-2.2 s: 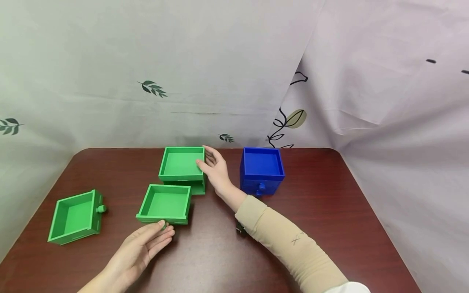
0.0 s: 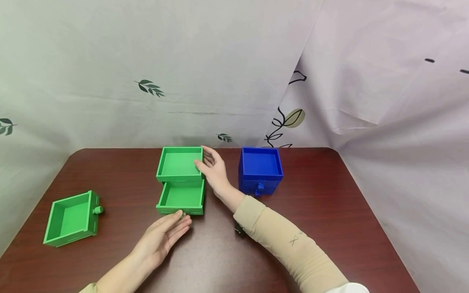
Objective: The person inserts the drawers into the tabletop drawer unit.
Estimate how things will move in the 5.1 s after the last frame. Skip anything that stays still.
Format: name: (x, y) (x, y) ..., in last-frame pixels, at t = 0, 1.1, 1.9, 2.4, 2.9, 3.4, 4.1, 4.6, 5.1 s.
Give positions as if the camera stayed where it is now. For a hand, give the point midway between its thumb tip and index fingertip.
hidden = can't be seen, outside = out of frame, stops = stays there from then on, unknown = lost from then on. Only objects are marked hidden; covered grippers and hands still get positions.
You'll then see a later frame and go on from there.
green plastic drawer with knob: (181, 197) (179, 197) (179, 189) (180, 184) stops
left hand: (176, 216) (174, 216) (175, 203) (177, 189) (176, 186) (176, 186) (172, 190) (157, 196) (140, 199)

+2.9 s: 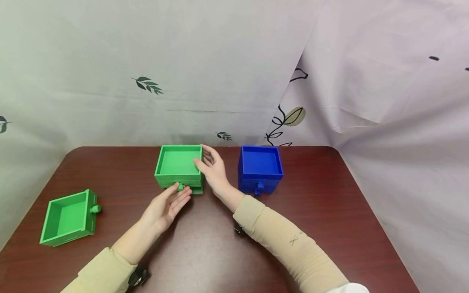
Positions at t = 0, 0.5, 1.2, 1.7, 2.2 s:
left hand: (175, 185) (175, 185) (171, 189) (155, 196) (138, 198)

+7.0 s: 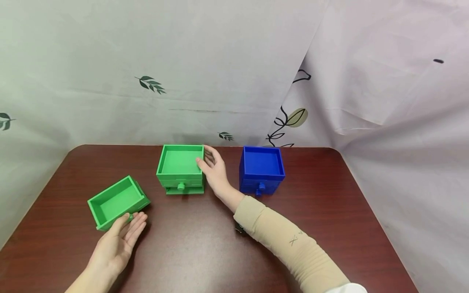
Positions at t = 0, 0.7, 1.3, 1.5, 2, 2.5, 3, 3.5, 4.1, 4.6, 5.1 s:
green plastic drawer with knob: (118, 203) (135, 211) (151, 214) (157, 214) (168, 213) (175, 210) (179, 207) stops
left hand: (124, 215) (138, 229) (151, 236) (156, 237) (167, 236) (173, 233) (178, 228) (178, 226) stops

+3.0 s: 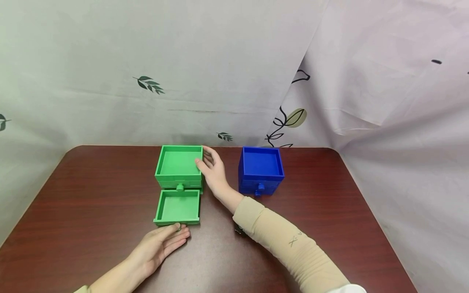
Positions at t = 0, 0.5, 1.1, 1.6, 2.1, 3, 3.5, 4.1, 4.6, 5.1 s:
green plastic drawer with knob: (178, 208) (180, 205) (179, 205) (180, 205) (180, 205) (182, 204) (180, 205) (179, 203) (181, 201) (181, 197)
left hand: (177, 230) (177, 227) (178, 226) (178, 225) (178, 225) (181, 225) (178, 224) (178, 219) (180, 216) (177, 206)

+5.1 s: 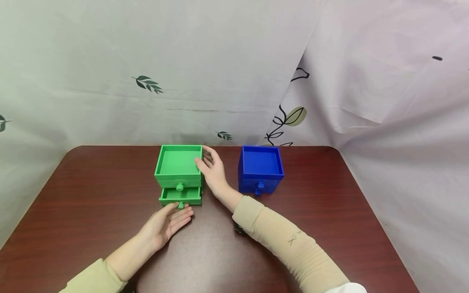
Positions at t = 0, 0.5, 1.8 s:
left hand: (177, 206) (179, 200) (175, 195)

